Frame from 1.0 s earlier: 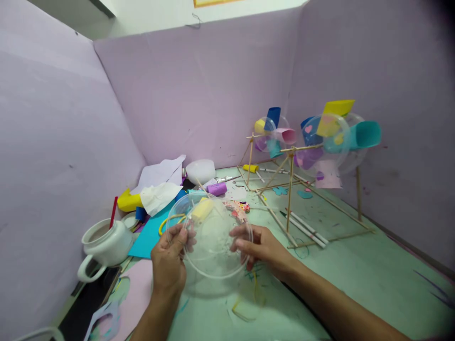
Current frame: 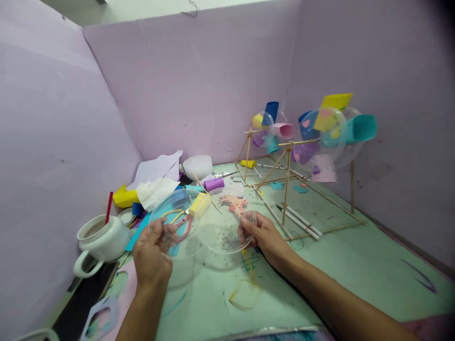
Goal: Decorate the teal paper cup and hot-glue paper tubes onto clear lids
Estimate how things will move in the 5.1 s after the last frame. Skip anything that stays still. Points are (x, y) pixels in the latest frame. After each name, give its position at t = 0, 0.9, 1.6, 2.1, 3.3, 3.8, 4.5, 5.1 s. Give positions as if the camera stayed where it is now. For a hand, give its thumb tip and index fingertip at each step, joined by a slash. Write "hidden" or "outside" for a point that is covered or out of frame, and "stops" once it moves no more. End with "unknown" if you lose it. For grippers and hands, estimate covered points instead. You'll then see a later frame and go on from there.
clear plastic lid: (178, 224) (176, 218) (171, 214) (183, 219) (198, 212) (209, 214) (222, 224) (214, 213)
clear plastic lid: (227, 222) (209, 258) stops
floral hot glue gun: (235, 204) (235, 204) (230, 193) (246, 212) (251, 220) (246, 224) (244, 222) (242, 226)
left hand: (162, 221)/(163, 220) (162, 220)/(164, 218) (156, 220)/(158, 221) (169, 218)/(169, 215) (197, 221)/(192, 221) (201, 227)/(197, 226) (206, 246)/(213, 240) (202, 237)/(207, 233)
right hand: (239, 218)/(244, 226) (234, 227)/(249, 246) (230, 205)/(237, 207) (247, 229)/(245, 231) (249, 234)/(242, 235) (245, 237)/(234, 227) (244, 229)/(232, 239) (239, 242)/(232, 242)

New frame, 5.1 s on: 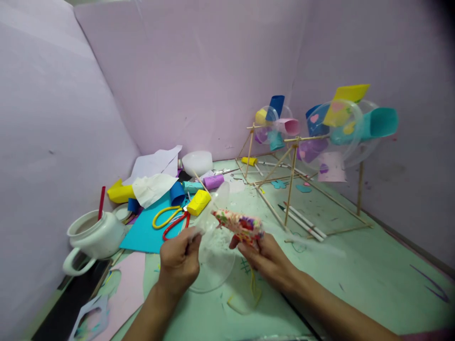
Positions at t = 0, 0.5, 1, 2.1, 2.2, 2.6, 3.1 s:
clear plastic lid: (212, 212) (213, 210) (188, 206) (157, 200) (158, 200) (174, 209) (207, 208)
floral hot glue gun: (242, 226) (243, 220) (263, 207) hidden hidden (236, 201) (236, 201)
wooden skewer: (203, 187) (203, 187) (203, 187) hidden hidden (269, 159) (268, 226)
left hand: (198, 237)/(204, 233) (197, 238)/(200, 232) (183, 221)/(176, 220) (153, 219)/(146, 218) (153, 219)/(146, 218) (173, 221)/(168, 220) (201, 235)/(199, 231)
right hand: (238, 244)/(230, 243) (241, 239)/(238, 257) (251, 224)/(247, 223) (201, 187)/(204, 183) (199, 185)/(202, 181) (238, 171)/(230, 176) (234, 220)/(227, 217)

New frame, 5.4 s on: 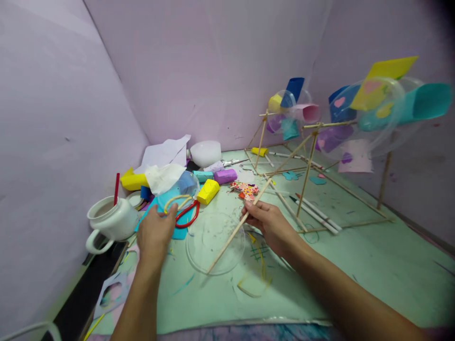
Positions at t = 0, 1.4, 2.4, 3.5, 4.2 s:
clear plastic lid: (215, 242) (206, 209) (194, 196) (217, 234) (233, 240)
wooden skewer: (240, 224) (295, 213) (258, 221) (357, 267) (335, 217)
left hand: (177, 202)/(173, 211) (194, 210)/(182, 218) (199, 216)/(190, 223) (204, 215)/(199, 222) (214, 215)/(209, 223)
right hand: (242, 201)/(243, 213) (277, 209)/(267, 208) (245, 220)/(236, 216) (354, 209)/(360, 234) (330, 180)/(337, 193)

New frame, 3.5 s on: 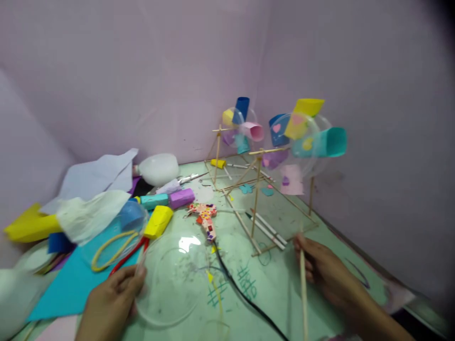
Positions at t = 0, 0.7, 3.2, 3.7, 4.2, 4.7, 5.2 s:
clear plastic lid: (171, 282) (190, 288) (153, 238) (173, 239) stops
floral hot glue gun: (205, 215) (205, 215) (220, 207) (219, 207) (217, 207) (216, 208) (213, 211)
wooden skewer: (304, 289) (284, 233) stops
left hand: (150, 264)/(147, 271) (163, 263)/(160, 271) (137, 246)/(133, 253) (200, 272)/(211, 273) outside outside (207, 276)/(213, 275)
right hand: (297, 233)/(303, 254) (278, 196)/(284, 208) (206, 239)/(213, 231) (209, 235)/(211, 225) (208, 237)/(209, 228) stops

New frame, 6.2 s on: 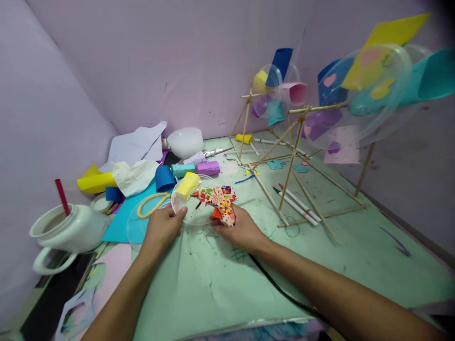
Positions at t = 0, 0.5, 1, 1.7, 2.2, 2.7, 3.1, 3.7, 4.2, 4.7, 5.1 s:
clear plastic lid: (197, 200) (198, 196) (198, 196) (197, 193) (233, 250) (217, 247) stops
floral hot glue gun: (220, 201) (239, 185) (233, 188) (233, 189) (251, 197) (246, 226) (305, 228) (286, 218) (281, 220) (291, 208) (236, 176)
yellow paper tube: (188, 186) (188, 186) (188, 186) (188, 186) (188, 186) (188, 186) (188, 186) (188, 186) (191, 182) (206, 195) (211, 204)
left hand: (187, 208)/(180, 228) (206, 228)/(206, 227) (214, 228)/(215, 232) (189, 205)/(183, 222) (205, 240)/(184, 266) (195, 238)/(187, 249) (202, 236)/(184, 259) (198, 234)/(199, 230) (192, 193)/(185, 184) (192, 205)/(204, 204) (198, 211)/(209, 211)
right hand: (217, 228)/(214, 217) (227, 214)/(229, 206) (227, 215)/(226, 207) (227, 215)/(226, 209) (239, 227)/(241, 213) (242, 256)/(234, 242) (299, 248)/(290, 237) (280, 235)/(277, 236) (278, 238)/(273, 232) (272, 233)/(280, 237) (224, 199)/(226, 191)

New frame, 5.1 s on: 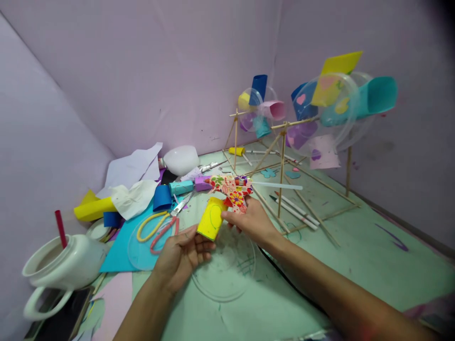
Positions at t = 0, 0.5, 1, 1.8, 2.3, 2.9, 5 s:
floral hot glue gun: (233, 189) (230, 198) (245, 194) (237, 201) (267, 210) (276, 236) (299, 223)
yellow paper tube: (212, 219) (211, 231) (208, 228) (217, 234) (200, 218) (209, 221) (242, 227)
left hand: (199, 227)/(211, 226) (206, 229)/(212, 227) (199, 227)/(211, 227) (219, 244)/(218, 246) (193, 225)/(199, 220) (206, 229)/(208, 231) unknown
right hand: (224, 213)/(225, 204) (222, 224)/(220, 211) (230, 220)/(228, 205) (228, 228)/(224, 211) (257, 232)/(255, 229) (277, 252)/(288, 260) (289, 238)/(284, 236)

